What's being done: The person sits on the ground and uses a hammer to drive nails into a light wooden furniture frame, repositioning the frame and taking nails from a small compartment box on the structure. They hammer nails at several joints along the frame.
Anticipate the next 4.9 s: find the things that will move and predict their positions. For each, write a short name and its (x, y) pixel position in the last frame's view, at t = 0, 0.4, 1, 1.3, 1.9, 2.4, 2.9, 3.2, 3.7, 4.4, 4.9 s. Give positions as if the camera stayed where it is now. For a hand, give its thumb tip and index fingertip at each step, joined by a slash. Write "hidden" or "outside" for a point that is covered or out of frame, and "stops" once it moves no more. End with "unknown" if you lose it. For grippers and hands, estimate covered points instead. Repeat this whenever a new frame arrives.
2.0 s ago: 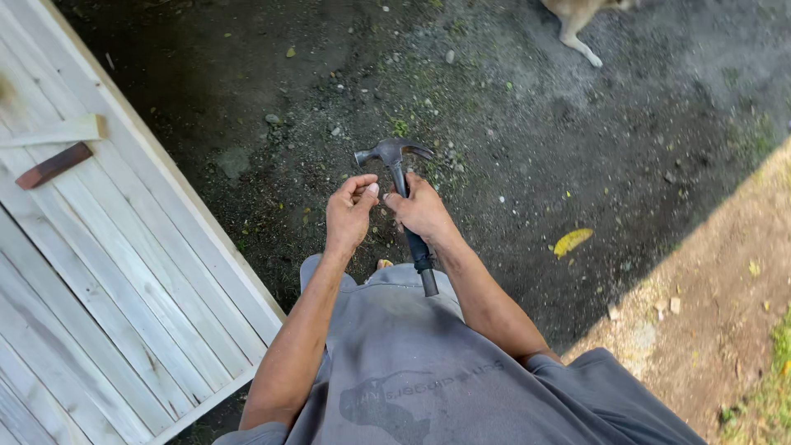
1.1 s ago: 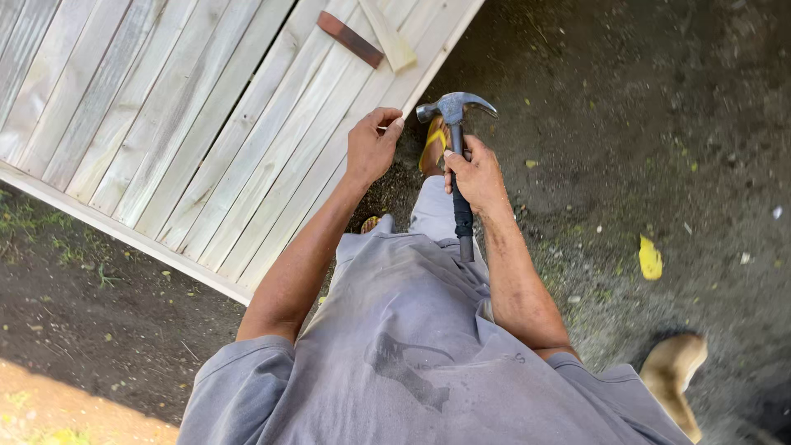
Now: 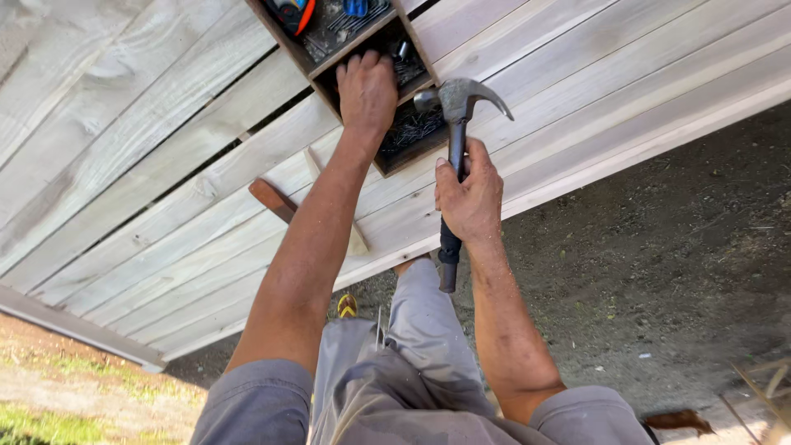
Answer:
claw hammer with black grip: (455, 171) (449, 163) (457, 160) (462, 163) (448, 164) (436, 174) (389, 210) (393, 224) (276, 379) outside outside
tapered light wooden wedge: (344, 216) (344, 216) (344, 216) (344, 216) (344, 216) (344, 216) (344, 216) (336, 213) outside outside outside
left hand: (390, 71)/(390, 62) (397, 81)/(397, 73) (388, 76)/(383, 59) (398, 75)/(397, 62) (394, 70)/(397, 51) (381, 79)/(374, 53) (366, 182)/(333, 193) (362, 184)/(344, 190) (184, 371)/(191, 345) outside outside
right hand: (441, 161)/(448, 148) (437, 154)/(443, 138) (444, 148)/(447, 135) (449, 151)/(454, 137) (433, 156)/(438, 144) (422, 166)/(427, 151) (374, 208)/(377, 192) (376, 222)/(382, 207) (257, 393)/(259, 364) outside outside

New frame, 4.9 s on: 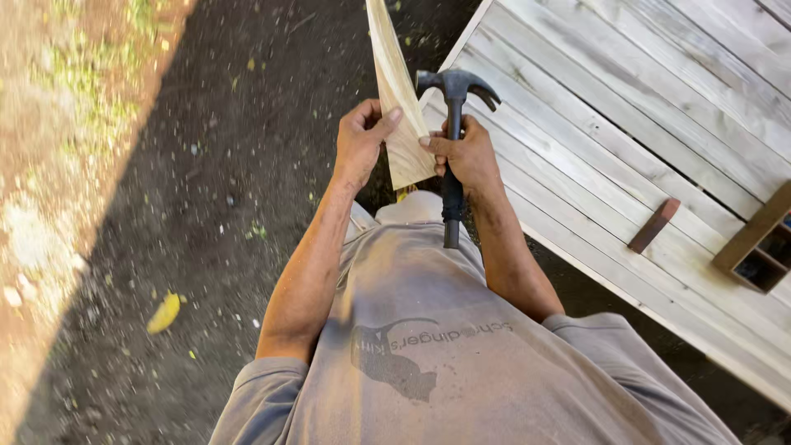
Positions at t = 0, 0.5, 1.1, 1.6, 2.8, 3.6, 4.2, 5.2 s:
claw hammer with black grip: (454, 146) (470, 128) (420, 158) (338, 160) (371, 185) (376, 187) (382, 162) (386, 151)
tapered light wooden wedge: (399, 109) (438, 20) (470, 55) (420, 93) (394, 134) (394, 140) (402, 141) (404, 133)
left hand: (396, 113)/(395, 117) (429, 76)/(430, 80) (447, 96)/(442, 101) (400, 118)/(395, 110) (407, 149)/(394, 142) (414, 127)/(417, 134) (439, 125)/(442, 126) (445, 119)/(448, 125)
right hand: (424, 141)/(444, 132) (460, 101)/(472, 111) (426, 138)/(427, 153) (353, 144)/(349, 160) (373, 165)/(380, 185) (393, 180)/(386, 190) (393, 158)/(389, 164) (392, 146)/(397, 155)

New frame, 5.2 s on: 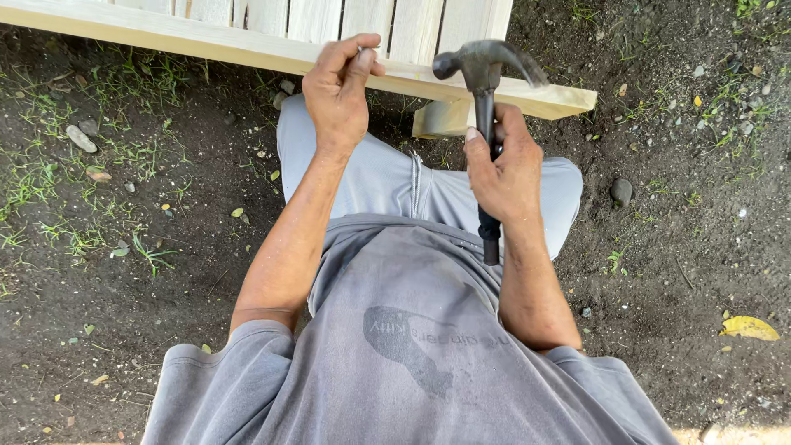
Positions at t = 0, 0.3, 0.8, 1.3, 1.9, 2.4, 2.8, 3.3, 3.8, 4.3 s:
claw hammer with black grip: (486, 136) (482, 133) (498, 108) (453, 111) (472, 99) (450, 107) (465, 97) (469, 93) (487, 89) (484, 73)
tapered light wooden wedge: (494, 89) (495, 91) (469, 86) (498, 90) (468, 86) (498, 93) (473, 89) stops
thin steel nail: (362, 49) (383, 50) (383, 46) hidden hidden hidden hidden hidden hidden hidden
left hand: (366, 51)/(373, 38) (387, 50)/(389, 44) (387, 49)/(392, 42) (384, 52)/(389, 42) (389, 56)/(397, 51) (392, 54)/(396, 46) (392, 53)/(401, 50) (393, 61)/(399, 51) stops
right hand: (473, 129)/(481, 112) (471, 127)/(475, 105) (483, 87)/(484, 62) (437, 98)/(445, 72) (455, 92)/(468, 58) (432, 89)/(444, 71) (437, 71)/(446, 42) (444, 79)/(459, 52) (456, 81)/(468, 53) (449, 54)/(459, 40)

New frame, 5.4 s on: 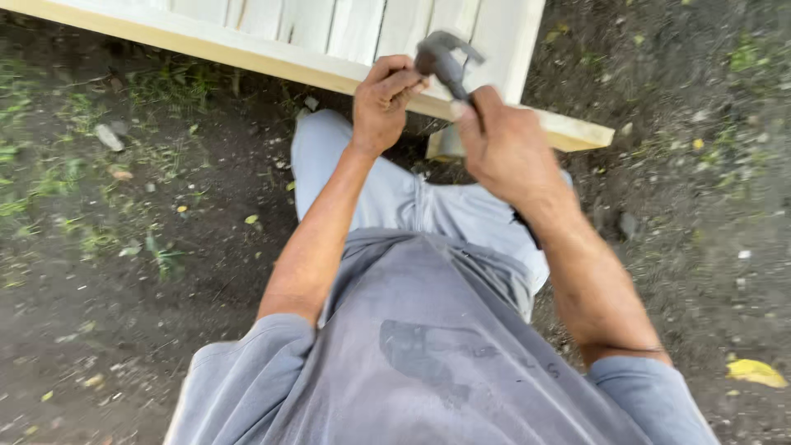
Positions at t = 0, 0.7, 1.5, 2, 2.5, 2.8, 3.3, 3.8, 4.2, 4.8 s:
claw hammer with black grip: (476, 124) (521, 115) (490, 57) outside outside outside (254, 87) (286, 101) (267, 64) (280, 55)
tapered light wooden wedge: (519, 121) (494, 114) (418, 140) (351, 194) (404, 202) (402, 159) (395, 117) (421, 70) (428, 62) (430, 63)
thin steel nail: hidden hidden hidden (264, 183) (358, 206) (352, 188) (346, 125) (341, 62) (343, 49) (342, 51)
left hand: (417, 84)/(419, 79) (402, 87)/(393, 74) (385, 136)/(386, 126) (325, 201)/(313, 200) (406, 204)/(393, 206) (390, 174)/(390, 164) (368, 121)/(370, 118) (378, 62)/(391, 52) (381, 47)/(393, 42) (380, 43)/(388, 43)
right hand: (456, 108)/(471, 105) (514, 107)/(511, 124) (458, 57)/(482, 72) (347, 27)/(334, 15) outside (300, 34)/(281, 7) (276, 94)/(252, 91) (288, 92)/(276, 94) (270, 53)/(261, 53) (280, 48)/(277, 51)

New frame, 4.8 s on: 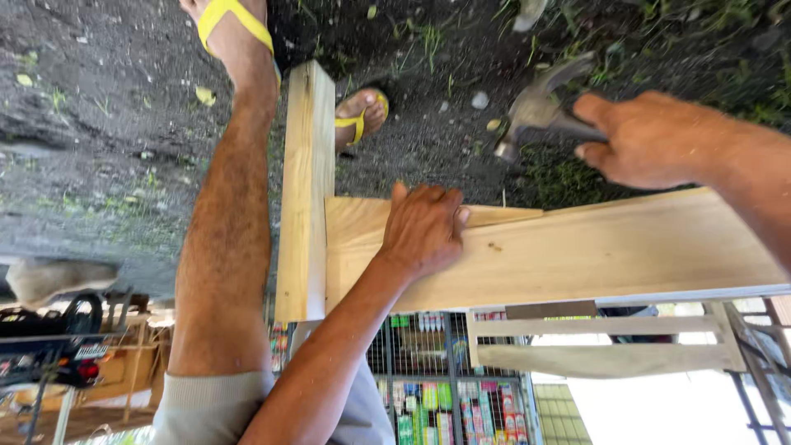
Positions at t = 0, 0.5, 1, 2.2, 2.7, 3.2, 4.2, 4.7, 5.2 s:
claw hammer with black grip: (587, 130) (590, 139) (573, 140) (587, 125) (583, 101) (595, 61) (576, 103) (571, 61) (570, 57)
left hand: (465, 214)/(456, 206) (492, 221)/(455, 204) (487, 219)/(452, 209) (496, 222)/(454, 210) (491, 224)/(448, 210) (490, 223)/(447, 219) (493, 224)/(450, 217) stops
right hand: (585, 152)/(591, 124) (589, 164)/(595, 143) (575, 163)/(571, 137) (579, 145)/(561, 124) (585, 127)/(564, 103) (576, 96)/(575, 63) (569, 122)/(541, 116) (569, 95)/(556, 64) (571, 100)/(555, 67)

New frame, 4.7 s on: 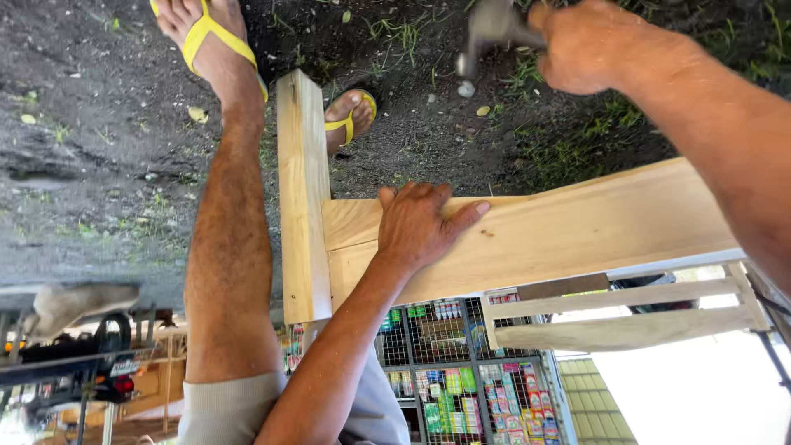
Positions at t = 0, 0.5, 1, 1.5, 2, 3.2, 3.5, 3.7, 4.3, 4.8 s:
claw hammer with black grip: (550, 41) (549, 36) (557, 117) (556, 77) outside (602, 20) (555, 80) (560, 90) (484, 106) (495, 100)
left hand: (485, 212)/(445, 210) (487, 212)/(450, 207) (485, 214)/(447, 207) (484, 214)/(445, 210) (486, 212)/(448, 207) (487, 214)/(450, 203) (485, 212)/(448, 204) (466, 194)/(449, 204) (480, 174)/(467, 186) (479, 188)/(484, 186)
right hand: (551, 76)/(536, 46) (555, 80)/(536, 47) (562, 120)/(528, 114) (566, 91)/(549, 75) (564, 52)/(558, 21) (580, 47)/outside (528, 98)/(525, 72) (510, 127)/(520, 111) (470, 160)/(474, 152) (489, 161)/(488, 154)

